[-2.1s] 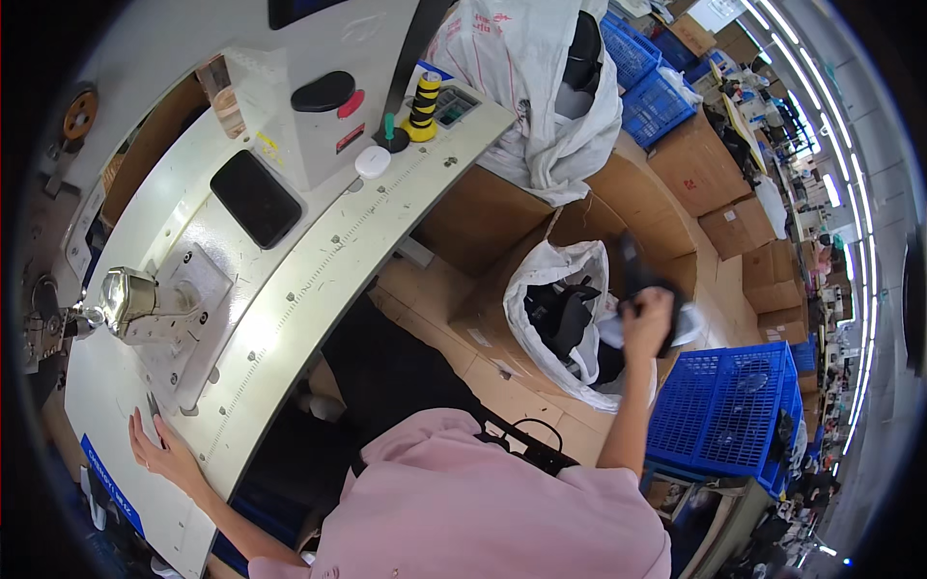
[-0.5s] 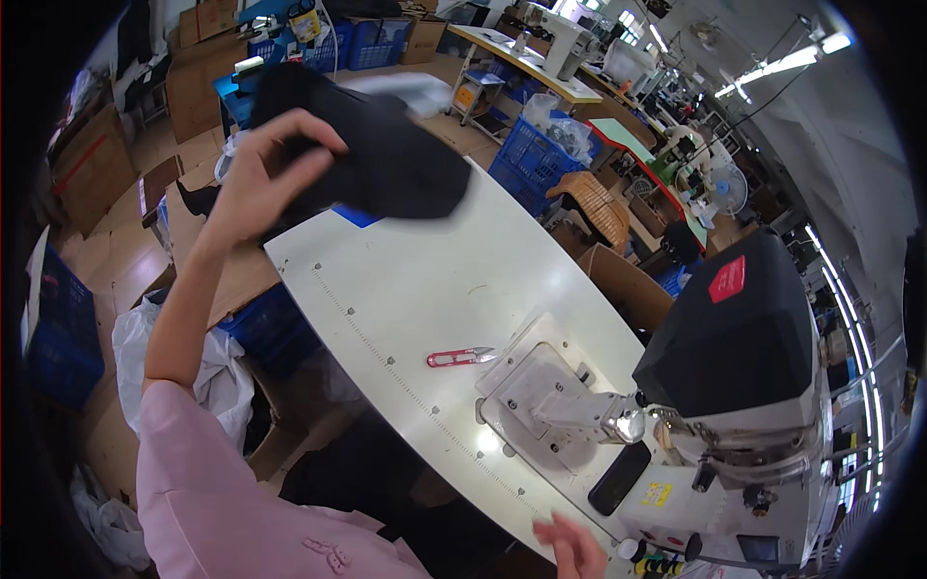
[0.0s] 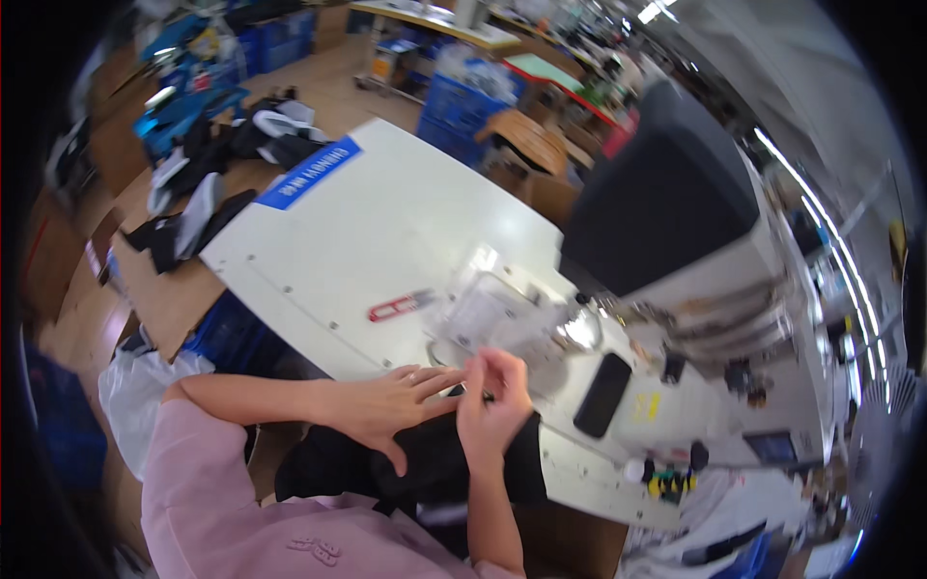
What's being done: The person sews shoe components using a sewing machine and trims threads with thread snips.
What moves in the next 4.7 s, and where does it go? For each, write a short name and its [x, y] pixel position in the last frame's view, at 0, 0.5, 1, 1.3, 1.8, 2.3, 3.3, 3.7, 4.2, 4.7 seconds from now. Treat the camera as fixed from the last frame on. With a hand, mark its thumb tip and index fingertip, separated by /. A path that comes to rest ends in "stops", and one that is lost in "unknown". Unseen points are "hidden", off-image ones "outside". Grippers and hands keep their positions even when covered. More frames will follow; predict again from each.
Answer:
black and white shoe upper: [456, 460] [460, 460] [430, 275] [472, 287] [502, 353] [504, 356] [516, 366] stops
left hand: [405, 468]/[469, 400] [411, 440]/[475, 460] [444, 225]/[480, 189] [484, 231]/[508, 220] [500, 322]/[523, 311] [514, 318]/[533, 309] [516, 333]/[540, 329] stops
right hand: [480, 359]/[484, 353] [477, 351]/[472, 348] [633, 362]/[621, 358] [582, 327]/[580, 328] [585, 369]/[589, 370] [564, 380]/[572, 382] [556, 386]/[557, 380] [568, 376]/[573, 347] [566, 375]/[573, 339] [557, 369]/[569, 346]

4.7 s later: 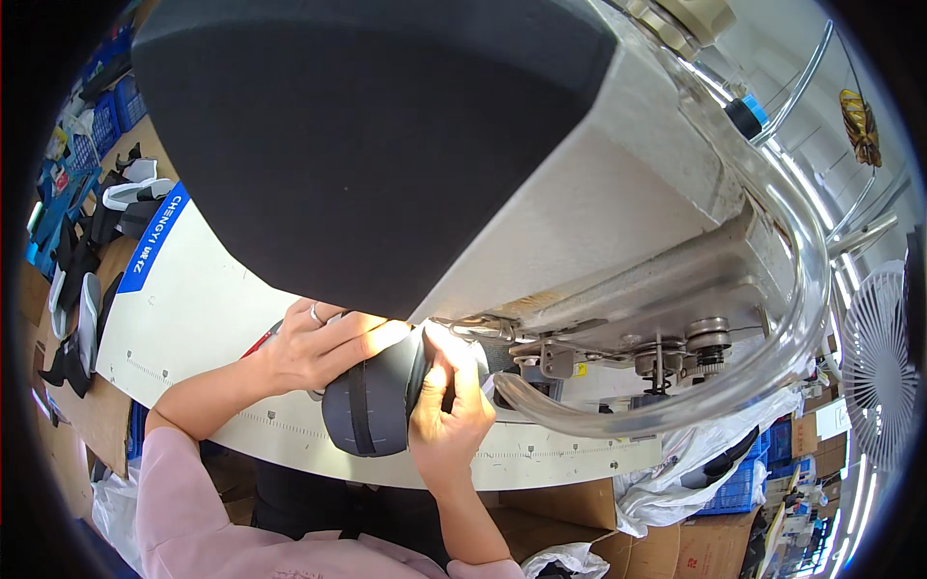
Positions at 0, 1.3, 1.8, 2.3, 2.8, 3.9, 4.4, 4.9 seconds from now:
black and white shoe upper: [385, 388] [396, 371] [412, 361] [416, 359] [416, 353] [406, 345] [382, 341] [388, 337]
left hand: [369, 346]/[391, 328] [375, 353]/[395, 340] [363, 346]/[388, 337] [355, 338]/[391, 333] [373, 351]/[388, 351] [366, 329]/[380, 333] [364, 321]/[383, 312] [361, 312]/[382, 294]
right hand: [430, 375]/[434, 344] [424, 364]/[454, 332] [425, 365]/[448, 333] [437, 375]/[457, 343] [426, 372]/[426, 370] [425, 358]/[425, 355] [423, 340]/[429, 335] [434, 355]/[441, 348]

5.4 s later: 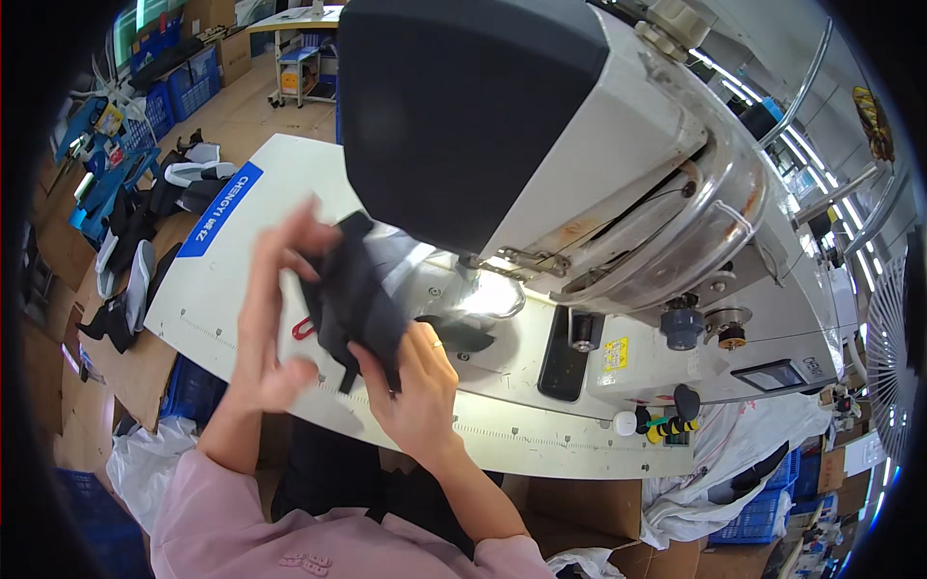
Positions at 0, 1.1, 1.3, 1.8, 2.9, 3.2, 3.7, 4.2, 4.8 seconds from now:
black and white shoe upper: [362, 301] [426, 374] [426, 369] [429, 364] [429, 362] [439, 345] [446, 361] [445, 348] [456, 348]
left hand: [348, 366]/[331, 228] [433, 329]/[426, 318] [427, 323]/[426, 313] [431, 314]/[429, 307] [425, 302]/[423, 296] [421, 456]/[461, 370] [430, 446]/[436, 419] [437, 433]/[445, 401] [418, 411]/[452, 380]
right hand: [365, 354]/[378, 320] [490, 331]/[527, 313] [490, 341]/[506, 326] [488, 340]/[494, 326] [487, 340]/[487, 318] [479, 374]/[478, 349] [499, 386]/[478, 348] [500, 366]/[483, 329] [498, 388]/[494, 380]

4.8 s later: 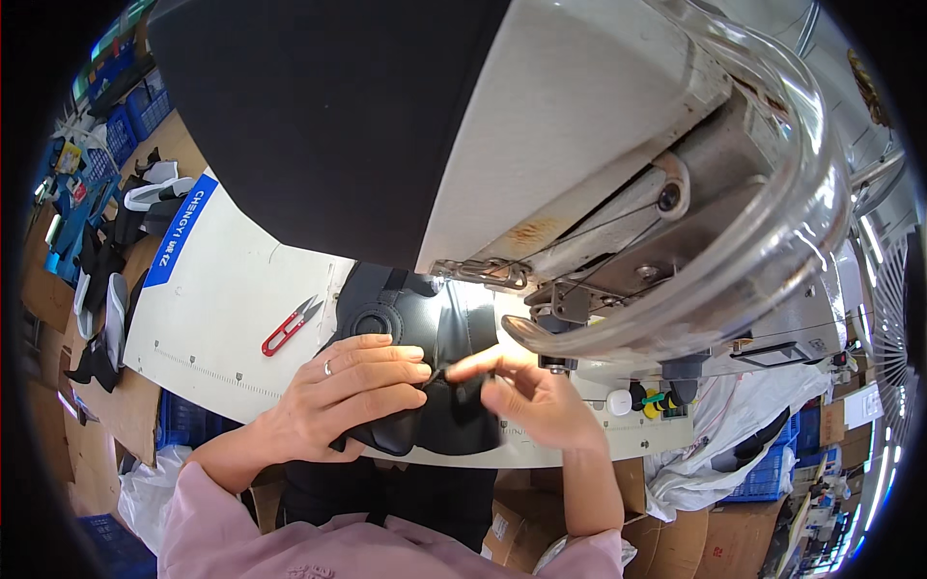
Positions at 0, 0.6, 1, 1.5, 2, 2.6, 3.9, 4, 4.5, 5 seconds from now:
black and white shoe upper: [423, 355] [429, 364] [426, 355] [433, 360] [446, 362] [441, 355] [458, 345] [455, 349] [368, 396] [295, 243]
left hand: [389, 430]/[420, 395] [352, 394]/[389, 365] [372, 407]/[402, 388] [363, 384]/[411, 366] [355, 373]/[406, 349] [358, 365]/[410, 343] [402, 332]/[415, 303] [414, 335]/[407, 296] [316, 335]/[321, 333] [276, 198]/[277, 169]
right hand: [475, 392]/[470, 382] [461, 381]/[432, 368] [478, 374]/[442, 361] [495, 353]/[475, 341] [465, 346]/[461, 339] [479, 345]/[481, 335] [527, 321]/[535, 304] [505, 332]/[513, 311] [391, 392]/[401, 332] [514, 314]/[519, 302]

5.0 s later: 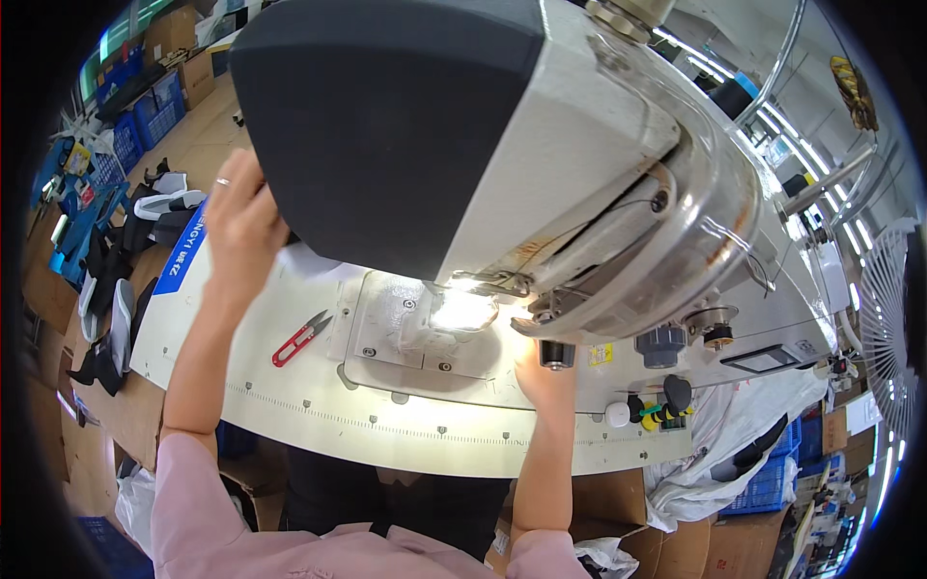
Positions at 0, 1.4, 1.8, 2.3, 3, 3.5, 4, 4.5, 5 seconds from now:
black and white shoe upper: [311, 258] [422, 338] [419, 334] [424, 340] [420, 301] [305, 235] [400, 407] [398, 397] [389, 395]
left hand: [296, 215]/[299, 187] [392, 354]/[421, 348] [398, 354]/[422, 346] [399, 329]/[420, 330] [389, 304]/[404, 270] [244, 182]/[252, 168] [403, 287]/[408, 267] [403, 266]/[412, 253] [402, 259]/[412, 246]
right hand: [515, 329]/[520, 318] [490, 319]/[492, 323] [494, 321]/[493, 327] [496, 319]/[493, 327] [456, 360]/[447, 364] [309, 300]/[318, 277] [417, 353]/[431, 368] [431, 335]/[438, 344] [434, 343]/[439, 347]

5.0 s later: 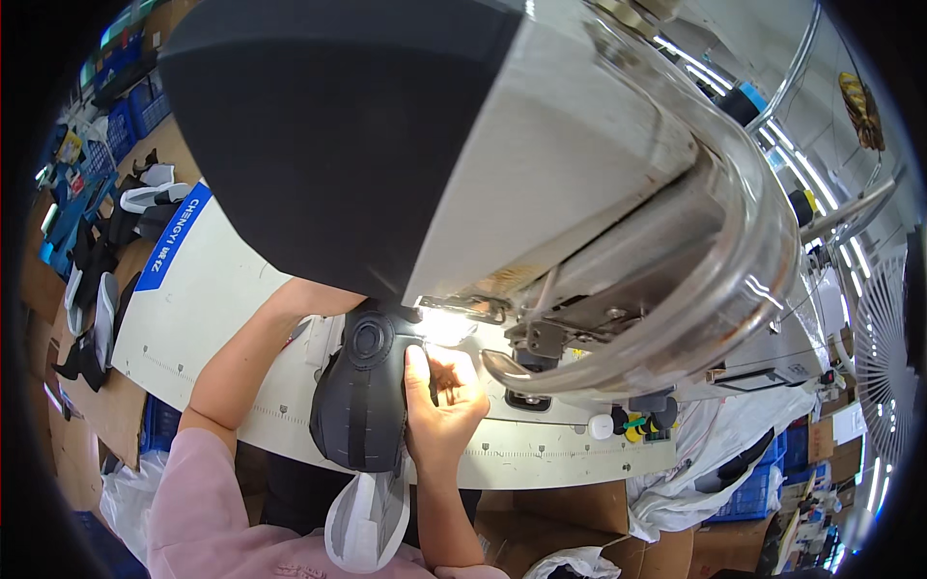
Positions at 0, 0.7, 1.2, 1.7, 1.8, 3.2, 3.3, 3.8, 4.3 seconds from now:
black and white shoe upper: [365, 405] [371, 396] [393, 391] [397, 418] [394, 418] [417, 432] [419, 434] [408, 445] [668, 552]
red thread snips: [300, 329] hidden hidden [257, 356] [271, 391] [340, 424] [334, 422] [353, 384] [281, 325]
left hand: [382, 264]/[393, 250] [386, 253]/[395, 236] [365, 263]/[372, 238] [247, 362]/[252, 348] [266, 395]/[272, 377] [343, 435]/[333, 408] [340, 431]/[333, 408] [361, 408]/[359, 387] [281, 319]/[282, 293]
right hand: [412, 353]/[417, 358] [423, 346]/[434, 341] [411, 353]/[434, 374] [358, 445]/[360, 447] [358, 446]/[362, 448] [391, 476]/[396, 462] [387, 478]/[390, 465] [364, 479]/[367, 478] [619, 571]/[632, 566]

